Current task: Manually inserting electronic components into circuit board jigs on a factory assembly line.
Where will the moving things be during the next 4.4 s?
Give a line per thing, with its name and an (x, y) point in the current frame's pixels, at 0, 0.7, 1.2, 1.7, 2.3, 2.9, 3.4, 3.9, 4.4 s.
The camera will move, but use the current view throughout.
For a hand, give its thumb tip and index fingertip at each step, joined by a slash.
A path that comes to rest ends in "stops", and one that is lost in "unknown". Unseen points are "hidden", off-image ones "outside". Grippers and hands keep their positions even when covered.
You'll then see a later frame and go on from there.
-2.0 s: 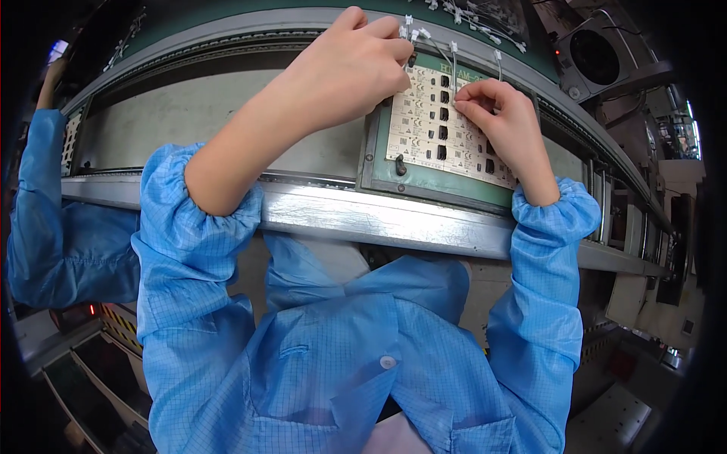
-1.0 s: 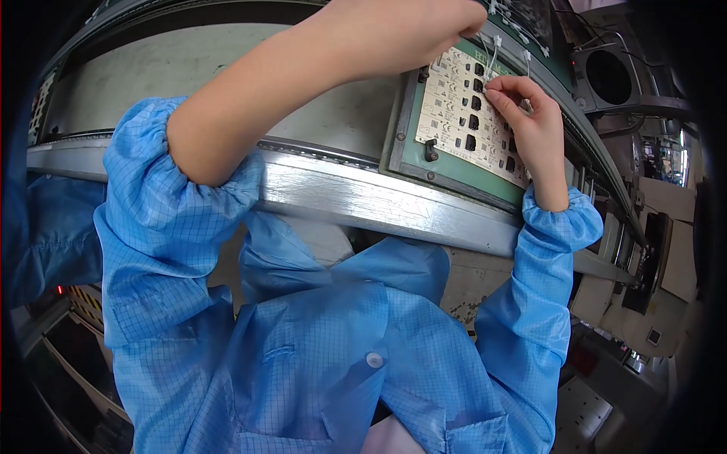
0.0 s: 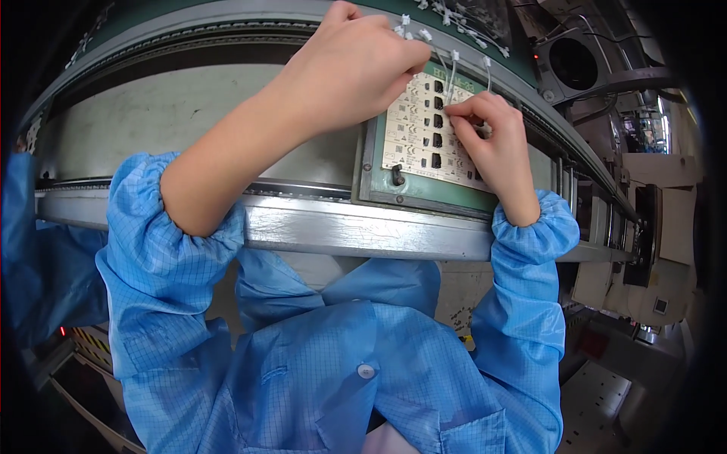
grey wire with white connector: (406, 28) outside (413, 63) (407, 61) (411, 67) (399, 69) stops
grey wire with white connector: hidden hidden hidden hidden hidden (581, 83) (588, 88) (546, 101) (513, 104)
left hand: (402, 73)/(402, 71) (468, 33)/(477, 24) (424, 98)/(425, 93) (425, 101)/(427, 94) (434, 120)/(439, 110) outside outside outside outside
right hand: (459, 117)/(455, 109) (499, 41)/(494, 32) (547, 47)/(542, 45) (569, 58)/(567, 41) (580, 61)/(572, 48) (592, 83)/(593, 94) (603, 97)/(603, 99) (546, 120)/(547, 119) (518, 130)/(520, 126)

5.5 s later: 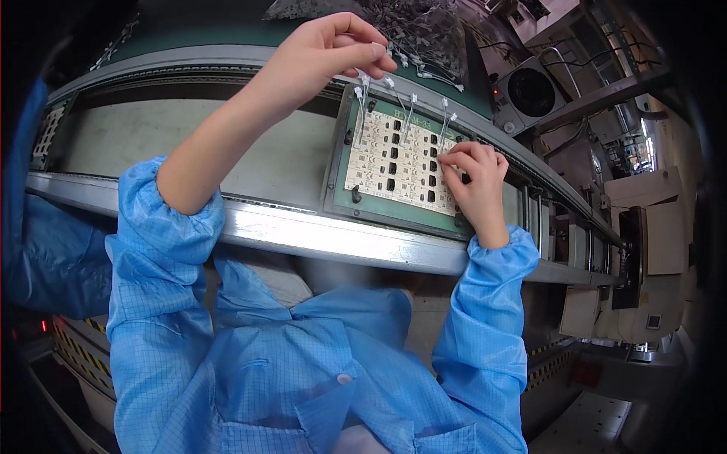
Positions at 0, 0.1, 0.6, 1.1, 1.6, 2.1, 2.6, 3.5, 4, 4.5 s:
grey wire with white connector: (389, 50) (390, 51) (439, 100) (440, 120) (429, 120) (436, 124) (437, 124) (430, 126) stops
left hand: (382, 47)/(383, 47) (390, 57)/(387, 53) (438, 137)/(444, 128) (431, 141)/(435, 137) (427, 149)/(429, 145) (435, 156)/(436, 152) (437, 160)/(439, 156) (467, 85)/(471, 80) (470, 85)/(472, 82) (480, 45)/(483, 40)
right hand: (447, 166)/(446, 160) (448, 167)/(447, 160) (472, 91)/(473, 84) (491, 85)/(491, 80) (505, 107)/(500, 102) (490, 110)/(488, 111) (499, 109)/(494, 101) (505, 97)/(502, 95) (488, 104)/(482, 97) (470, 99)/(473, 97)

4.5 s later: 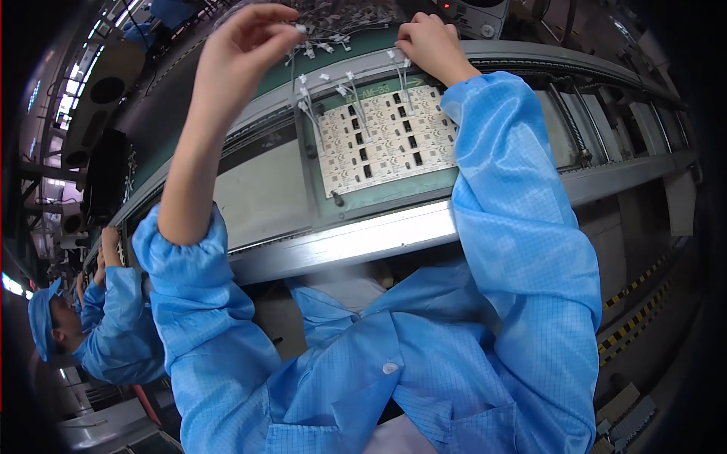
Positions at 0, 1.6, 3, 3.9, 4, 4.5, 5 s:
grey wire with white connector: hidden hidden hidden (452, 47) (447, 50) (418, 84) (426, 66)
grey wire with white connector: (299, 28) (315, 124) (320, 134) (332, 137) stops
left hand: (282, 33)/(291, 19) (287, 182)/(288, 178) (316, 178)/(315, 171) (301, 112)/(304, 100) (292, 78)/(293, 65) (298, 37)/(302, 28) (298, 36)/(304, 27)
right hand: (399, 43)/(402, 38) (359, 162)/(370, 154) (405, 45)/(408, 47) (462, 47)/(453, 36) (451, 58)/(444, 48) (423, 101)/(422, 95) (435, 89)/(433, 80)

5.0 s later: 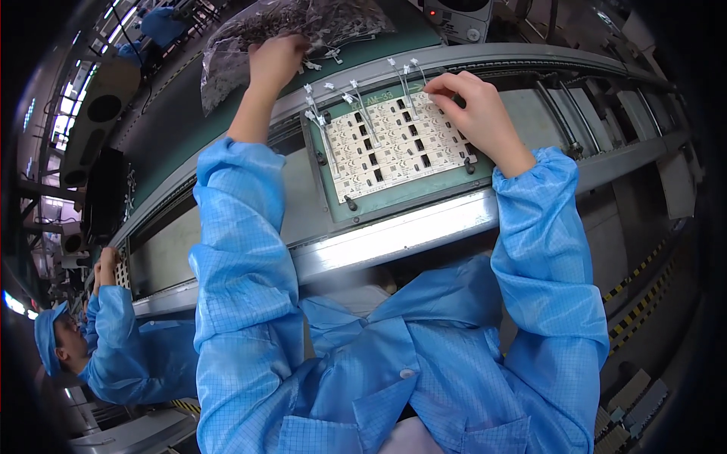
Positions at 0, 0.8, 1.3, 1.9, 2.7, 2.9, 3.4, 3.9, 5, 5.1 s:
grey wire with white connector: (423, 75) (399, 101) (404, 106) (408, 108) (409, 116) (404, 120) (402, 114) (330, 129) stops
grey wire with white connector: hidden (278, 104) (283, 115) (278, 82) hidden hidden hidden (267, 97) (248, 97) (257, 125)
left hand: (295, 50)/(301, 40) (252, 124)/(267, 122) (252, 145)/(264, 130) (253, 136)/(264, 120) (275, 135)/(277, 125) (276, 138)/(278, 129) (264, 139)/(261, 125) (245, 138)/(241, 127) (198, 152)/(194, 144) (203, 160)/(198, 155)
right hand: (435, 97)/(432, 88) (421, 121)/(420, 113) (415, 141)/(414, 134) (417, 142)/(417, 135) (414, 140)/(411, 135) (408, 148)/(408, 145) (413, 147)/(404, 144) (440, 136)/(458, 119) (347, 43)/(343, 37) (343, 37)/(341, 32)

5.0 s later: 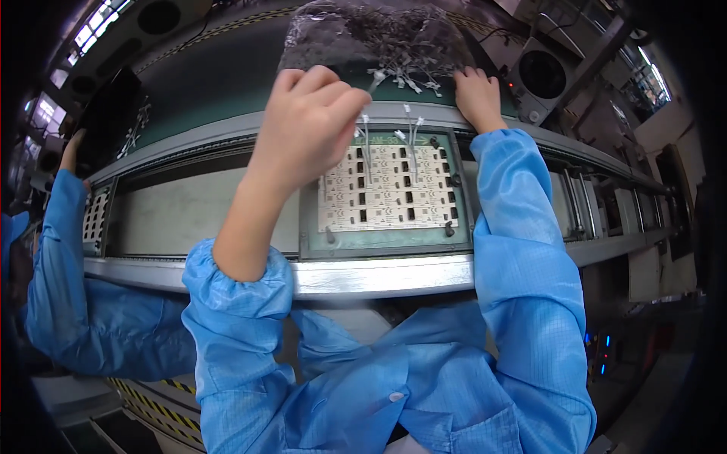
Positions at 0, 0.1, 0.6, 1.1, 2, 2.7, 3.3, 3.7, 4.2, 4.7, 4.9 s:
grey wire with white connector: (373, 89) (368, 120) (365, 148) (372, 165) (377, 167) (372, 173) stops
grey wire with white connector: hidden hidden (457, 95) (462, 94) (468, 78) (460, 106) (414, 164) (405, 167) (414, 168) stops
grey wire with white connector: hidden hidden hidden hidden hidden hidden hidden (316, 174) (324, 185) stops
left hand: (351, 114)/(362, 104) (356, 126)/(364, 118) (388, 188)/(397, 181) (403, 204)/(404, 201) (409, 219)/(411, 209) (400, 74)/(405, 70) (347, 77)/(347, 71) (322, 224)/(320, 217) (320, 230)/(321, 224) stops
right hand: (460, 88)/(457, 82) (464, 83)/(463, 78) (486, 103)/(493, 85) (498, 107)/(501, 90) (506, 112)/(498, 104) (499, 135)/(484, 117) (438, 198)/(436, 191) (420, 210)/(420, 205) (426, 210)/(426, 205) (426, 206)/(426, 201) (427, 204)/(427, 199)

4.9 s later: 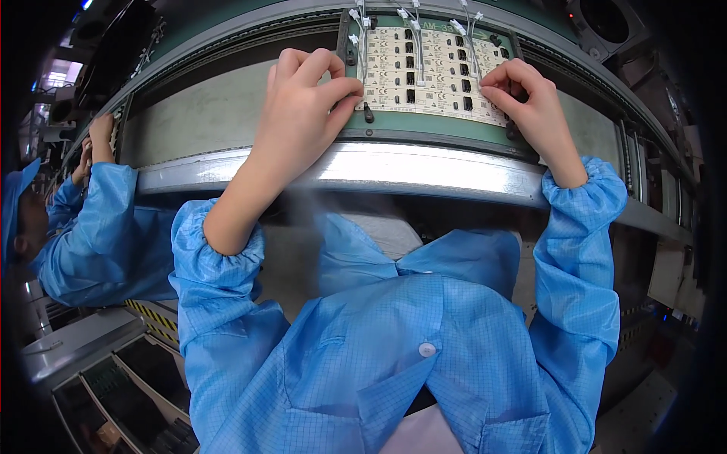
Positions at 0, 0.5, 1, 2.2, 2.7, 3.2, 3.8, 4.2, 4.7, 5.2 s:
grey wire with white connector: (359, 60) (368, 60) (372, 63) hidden hidden hidden (376, 64) (376, 64) hidden hidden
grey wire with white connector: hidden hidden hidden hidden outside outside outside (527, 38) (495, 89) (505, 90)
grey wire with white connector: hidden hidden hidden hidden hidden outside outside outside (443, 25) (445, 41)
left hand: (353, 99)/(354, 91) (357, 103)/(364, 98) (349, 105)/(366, 97) outside outside outside outside outside (416, 60)/(434, 48) (417, 81)/(434, 67)
right hand: (487, 88)/(487, 82) (491, 89)/(490, 83) (488, 92)/(488, 86) outside outside outside outside (541, 67)/(537, 61) (496, 123)/(496, 117) (513, 137)/(503, 125)

